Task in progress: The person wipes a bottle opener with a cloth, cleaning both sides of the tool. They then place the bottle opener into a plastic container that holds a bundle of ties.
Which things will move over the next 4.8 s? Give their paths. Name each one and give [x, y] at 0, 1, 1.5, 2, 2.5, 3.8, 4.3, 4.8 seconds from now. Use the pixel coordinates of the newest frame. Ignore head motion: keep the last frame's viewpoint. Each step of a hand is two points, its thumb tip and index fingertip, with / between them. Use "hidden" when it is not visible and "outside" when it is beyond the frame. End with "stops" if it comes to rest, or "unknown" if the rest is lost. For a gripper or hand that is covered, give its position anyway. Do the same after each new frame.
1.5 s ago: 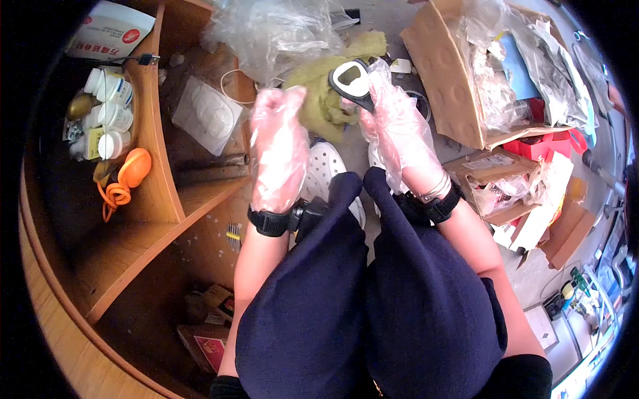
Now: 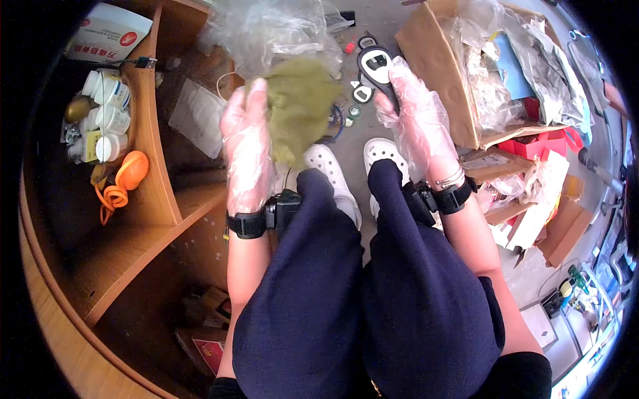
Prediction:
olive green cloth: [298, 105] [352, 72] [350, 91] [357, 105] [339, 109] [339, 92] [341, 95] [303, 120]
black and silver bottle opener: [379, 74] [369, 112] [369, 117] [372, 125] [358, 105] [360, 110] [357, 110] [350, 90]
left hand: [269, 79]/[278, 93] [342, 117]/[347, 100] [353, 114]/[341, 104] [356, 122]/[346, 109] [339, 97]/[328, 89] [348, 112]/[342, 103] [345, 114]/[343, 104] [291, 106]/[285, 106]
right hand: [383, 85]/[382, 75] [368, 88]/[366, 111] [361, 117]/[363, 114] [367, 114]/[370, 128] [352, 117]/[359, 122] [360, 122]/[362, 103] [359, 119]/[356, 107] [368, 82]/[371, 107]

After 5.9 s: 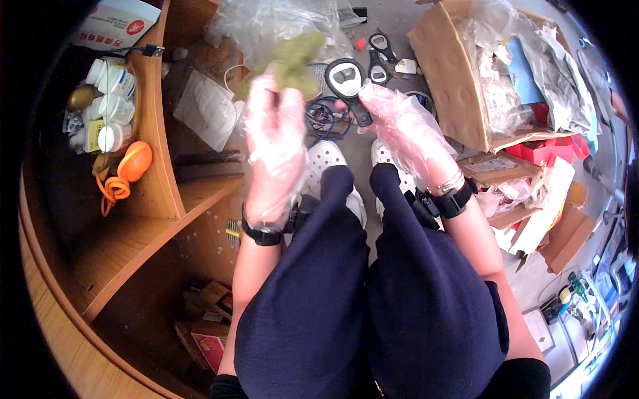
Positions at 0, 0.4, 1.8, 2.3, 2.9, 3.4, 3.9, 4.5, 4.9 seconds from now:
olive green cloth: [292, 64] [346, 98] [320, 100] [341, 104] [361, 110] [360, 113] [310, 113] [312, 124] [313, 126]
black and silver bottle opener: [348, 88] [352, 75] [369, 91] [363, 91] [374, 89] [374, 83] [516, 81] [429, 119] [424, 106]
left hand: [292, 90]/[296, 79] [345, 107]/[325, 80] [282, 89]/[294, 86] [334, 109]/[329, 88] [342, 103]/[350, 102] [356, 113]/[359, 94] [301, 103]/[307, 92] [304, 117]/[310, 108] [304, 118]/[311, 111]
right hand: [364, 92]/[350, 95] [361, 105]/[351, 82] [384, 85]/[383, 76] [368, 94]/[370, 103] [385, 78]/[377, 82] [379, 85]/[373, 86] [530, 58]/[512, 51] [427, 116]/[436, 112] [424, 105]/[434, 110]

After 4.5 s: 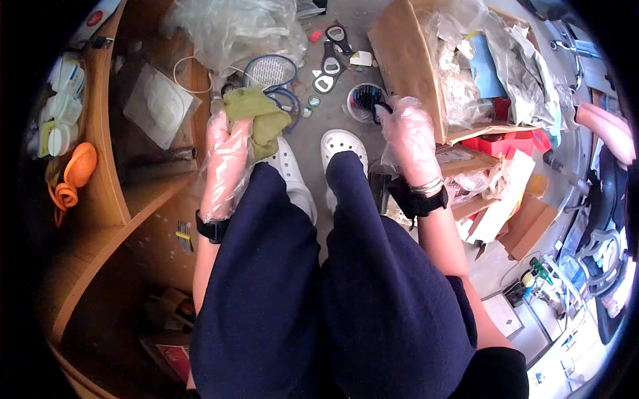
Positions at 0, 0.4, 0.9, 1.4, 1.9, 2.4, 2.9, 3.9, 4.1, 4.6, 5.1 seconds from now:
olive green cloth: [258, 117] [258, 119] [258, 119] [257, 120] [259, 122] [245, 109] [285, 104] [283, 110] [274, 106] stops
black and silver bottle opener: [381, 111] [378, 97] [372, 99] hidden hidden hidden [380, 100] stops
black and silver bottle opener: [339, 38] [339, 38] [339, 38] [339, 38] [336, 44] [343, 68] hidden hidden [279, 124] hidden hidden
left hand: [249, 110]/[256, 100] [248, 111]/[257, 103] [249, 110]/[257, 101] [246, 114]/[252, 104] [249, 118]/[256, 109] [232, 123]/[232, 110] [273, 108]/[271, 83] [266, 108]/[273, 66] [264, 106]/[264, 75] [268, 108]/[269, 86] [273, 103]/[267, 86]
right hand: [380, 108]/[389, 104] [378, 97]/[388, 102] [362, 94]/[387, 82] [362, 33]/[370, 32] [337, 60]/[337, 59] [359, 89]/[363, 79] [298, 120]/[288, 106] [305, 107]/[297, 99] [306, 110]/[296, 101] [304, 109]/[303, 118] [306, 101]/[305, 115]

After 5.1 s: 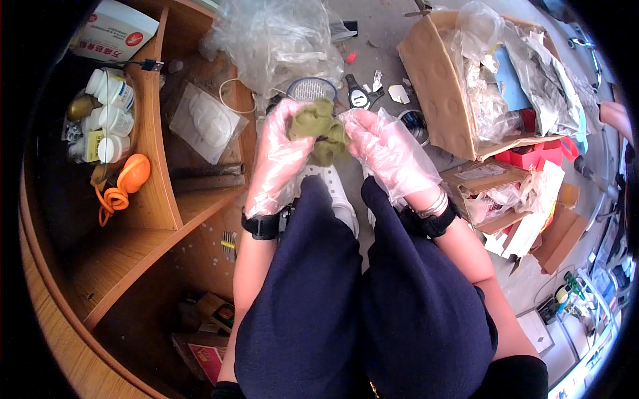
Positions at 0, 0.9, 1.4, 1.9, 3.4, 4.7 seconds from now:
olive green cloth: [318, 128] [318, 125] [313, 123] [292, 116] [298, 112] [322, 126]
black and silver bottle opener: hidden [340, 118] [334, 114] [322, 120] [338, 95] [335, 115]
left hand: [318, 127]/[313, 111] [322, 132]/[310, 113] [321, 123]/[309, 116] [290, 104]/[283, 111] [266, 99]/[286, 85] [317, 108]/[327, 102]
right hand: [349, 126]/[348, 138] [354, 119]/[350, 117] [352, 123]/[348, 120] [346, 126]/[342, 124] [353, 112]/[345, 115] [345, 125]/[347, 137]

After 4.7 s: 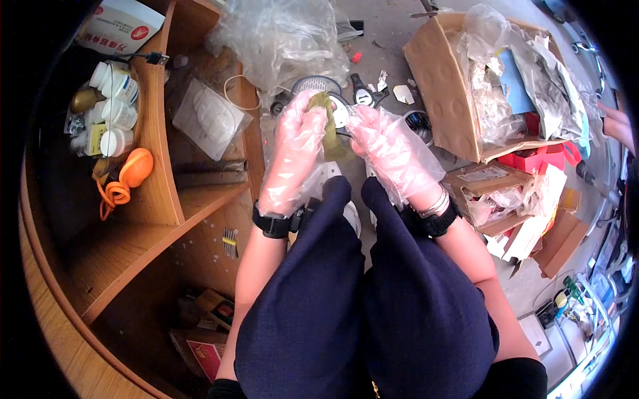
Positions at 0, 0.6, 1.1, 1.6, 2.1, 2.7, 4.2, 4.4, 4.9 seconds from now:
olive green cloth: [327, 124] [329, 121] [331, 129] [330, 126] [322, 126] hidden [346, 125] stops
black and silver bottle opener: [340, 114] [343, 110] [347, 121] [347, 121] [349, 110] [345, 113] [352, 100] [355, 103] [353, 106]
left hand: [323, 105]/[333, 100] [319, 105]/[328, 93] [335, 111]/[334, 111] [340, 114]/[344, 103] [338, 117]/[336, 107] [330, 106]/[329, 103] [334, 101]/[328, 99] [337, 100]/[332, 99] [336, 105]/[331, 105]
right hand: [351, 123]/[353, 136] [355, 121]/[357, 129] [356, 131]/[364, 134] [356, 126]/[364, 133] [360, 119]/[351, 118] [357, 124]/[359, 121] [367, 118]/[369, 115] [368, 120]/[370, 119] [366, 123]/[367, 117]

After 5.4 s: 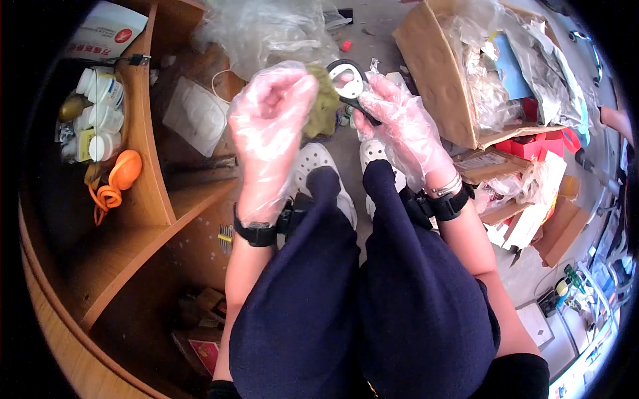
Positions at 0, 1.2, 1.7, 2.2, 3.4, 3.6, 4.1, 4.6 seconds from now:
olive green cloth: [323, 104] [345, 133] [346, 127] [347, 121] [304, 91] [285, 85] [315, 124] [336, 105]
black and silver bottle opener: [350, 87] [343, 84] [338, 77] [344, 85] [360, 87] [366, 87] [334, 95] [341, 76]
left hand: [313, 84]/[309, 78] [332, 88]/[328, 84] [338, 94]/[335, 91] [337, 97]/[337, 89] [257, 71]/[264, 71] [245, 70]/[253, 64] [283, 80]/[288, 69] [344, 117]/[329, 89]
right hand: [361, 88]/[346, 86] [353, 92]/[337, 78] [355, 90]/[339, 75] [356, 91]/[341, 77] [377, 81]/[356, 79] [372, 82]/[355, 81] [338, 90]/[322, 96] [359, 64]/[340, 61]

